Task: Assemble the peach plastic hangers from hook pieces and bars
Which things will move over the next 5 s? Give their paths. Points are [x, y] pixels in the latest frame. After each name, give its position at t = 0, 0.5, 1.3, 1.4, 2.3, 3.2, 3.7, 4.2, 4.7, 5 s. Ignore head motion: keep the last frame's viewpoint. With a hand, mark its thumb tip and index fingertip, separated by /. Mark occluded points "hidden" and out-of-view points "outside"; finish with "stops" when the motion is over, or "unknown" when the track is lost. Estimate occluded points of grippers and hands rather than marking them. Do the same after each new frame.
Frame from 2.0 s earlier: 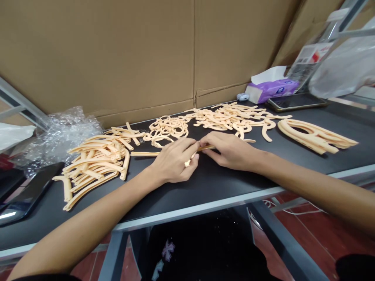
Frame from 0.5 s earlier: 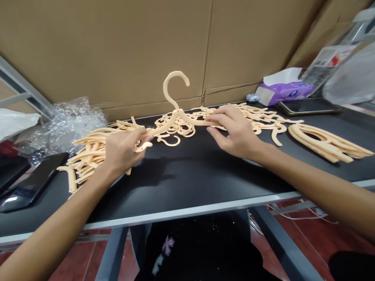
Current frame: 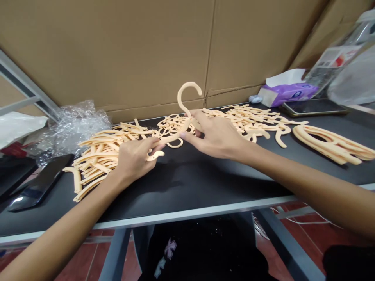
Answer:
peach folding plastic hanger: [190, 119] [209, 114] [210, 127] [210, 128] [212, 131] [211, 131] [210, 131] [211, 130] stops
small peach hanger end piece: [155, 155] [163, 140] [171, 160] [172, 160] [174, 162] [174, 162] [174, 159] hidden hidden hidden
left hand: [160, 145]/[158, 144] [161, 143]/[159, 141] [168, 160]/[163, 163] [169, 160]/[164, 162] [170, 161]/[170, 165] [172, 161]/[175, 165] [171, 160]/[172, 162] stops
right hand: [183, 134]/[187, 118] [201, 122]/[210, 119] [207, 138]/[214, 138] [208, 138]/[214, 138] [209, 137]/[206, 141] [206, 139]/[204, 141] [205, 141]/[203, 142] [206, 139]/[203, 141] stops

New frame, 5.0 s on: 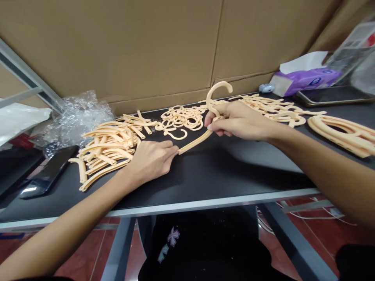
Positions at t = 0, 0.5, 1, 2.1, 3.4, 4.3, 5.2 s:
peach folding plastic hanger: [216, 117] [213, 107] [180, 66] [206, 82] [186, 131] [194, 168] [185, 160]
left hand: [174, 152]/[174, 154] [160, 134]/[162, 136] [137, 119]/[141, 124] [149, 127]/[147, 114] [152, 135]/[158, 126] [184, 166]/[184, 158] [180, 159]/[186, 159]
right hand: [210, 129]/[207, 130] [206, 116]/[205, 110] [206, 109]/[208, 113] [230, 84]/[235, 91] [209, 113]/[219, 118] [208, 143]/[200, 146] [197, 172]/[185, 148]

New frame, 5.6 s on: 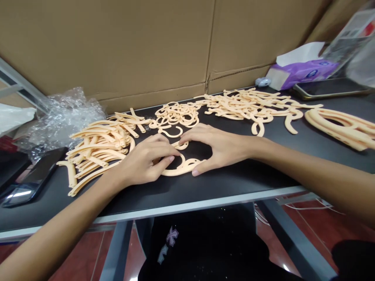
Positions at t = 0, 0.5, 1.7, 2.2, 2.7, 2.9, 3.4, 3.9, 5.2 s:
peach folding plastic hanger: [179, 160] [180, 156] hidden [354, 121] [321, 120] stops
peach plastic hook piece: [171, 132] [171, 132] [171, 132] [171, 132] [171, 132] [171, 132] [181, 135] [187, 125] [190, 128]
curved peach hanger bar: [132, 144] [132, 144] [132, 144] [132, 144] [132, 144] [132, 144] [148, 152] [170, 153] [174, 153]
left hand: [172, 156]/[181, 156] [169, 152]/[178, 150] [164, 146]/[175, 142] [163, 144]/[170, 140] [125, 127]/[131, 124] [126, 139]/[132, 137] [142, 152]/[153, 151] [164, 151]/[176, 147] [168, 153]/[175, 149]

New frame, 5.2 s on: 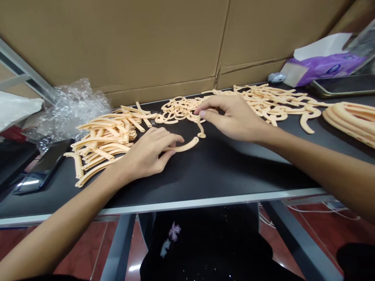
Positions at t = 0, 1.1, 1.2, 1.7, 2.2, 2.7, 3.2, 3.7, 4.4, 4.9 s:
peach plastic hook piece: [198, 123] [200, 125] [200, 123] [199, 123] [203, 123] [201, 128] [199, 128] [196, 128] [188, 134] [208, 134]
curved peach hanger bar: [183, 148] [177, 147] [178, 147] [176, 147] [175, 147] [174, 147] [173, 148] [173, 147] [171, 148] [174, 146]
left hand: [175, 148]/[183, 145] [175, 151]/[190, 149] [174, 151]/[189, 150] [176, 151]/[191, 149] [176, 150]/[188, 149] [174, 151]/[187, 150] [175, 150]/[188, 151] [175, 150]/[187, 153] [175, 151]/[188, 152] [176, 148]/[187, 147]
right hand: [202, 114]/[194, 118] [190, 133]/[189, 135] [191, 130]/[190, 133] [194, 136]/[195, 134] [196, 136]/[198, 134] [191, 147]/[195, 141] [189, 147]/[195, 141] [190, 149]/[194, 143] [188, 150]/[189, 150] [213, 94]/[212, 102]

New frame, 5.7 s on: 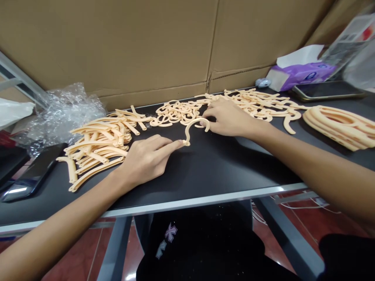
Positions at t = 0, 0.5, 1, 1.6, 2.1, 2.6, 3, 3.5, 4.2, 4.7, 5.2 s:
peach plastic hook piece: [196, 126] [191, 124] [188, 122] [184, 113] [162, 96] [169, 99] [174, 104] [179, 114] [176, 112] [175, 114] [175, 121]
curved peach hanger bar: [169, 144] hidden hidden hidden [152, 128] [158, 129] [162, 132] [163, 136] [164, 138] [163, 139] [161, 141]
curved peach hanger bar: hidden hidden hidden hidden hidden hidden [200, 98] [219, 109] [197, 128] [201, 83] [215, 112]
left hand: [168, 150]/[183, 143] [166, 152]/[187, 143] [168, 151]/[184, 143] [167, 146]/[181, 137] [152, 132]/[155, 118] [156, 135]/[164, 124] [160, 137]/[168, 128] [162, 140]/[168, 127] [164, 142]/[170, 134] [166, 143]/[170, 134] [168, 141]/[170, 138]
right hand: [201, 121]/[204, 125] [213, 119]/[203, 119] [213, 109]/[204, 113] [227, 96]/[217, 97] [155, 121]/[156, 119] unknown

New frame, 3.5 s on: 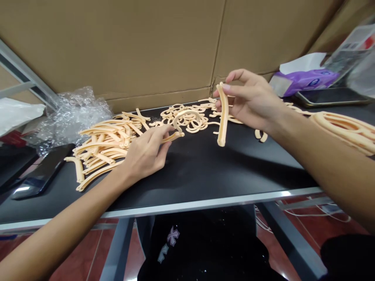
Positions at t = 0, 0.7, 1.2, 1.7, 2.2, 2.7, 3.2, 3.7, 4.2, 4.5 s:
peach plastic hook piece: [185, 118] [182, 116] [181, 117] [181, 124] [186, 139] [182, 148] [177, 143] [180, 150] [182, 151] [180, 148]
curved peach hanger bar: [169, 139] [169, 141] [169, 141] [166, 143] [168, 148] hidden hidden hidden hidden hidden
curved peach hanger bar: [224, 114] [203, 132] [207, 89] [221, 116] [211, 129] [212, 132] [211, 144] [213, 133] stops
left hand: [168, 142]/[174, 130] [170, 145]/[176, 137] [171, 145]/[176, 137] [174, 143]/[176, 141] [177, 148]/[179, 148] [175, 150]/[182, 149] [172, 148]/[181, 145] [173, 150]/[181, 149] [174, 153]/[181, 152] [173, 155]/[180, 151]
right hand: [219, 92]/[227, 86] [201, 129]/[194, 111] [194, 119]/[201, 122] [195, 133]/[195, 129] [191, 142]/[189, 140] [194, 143]/[186, 142] [190, 152]/[182, 156] [193, 142]/[185, 143] [193, 146]/[185, 147] [192, 147]/[185, 147]

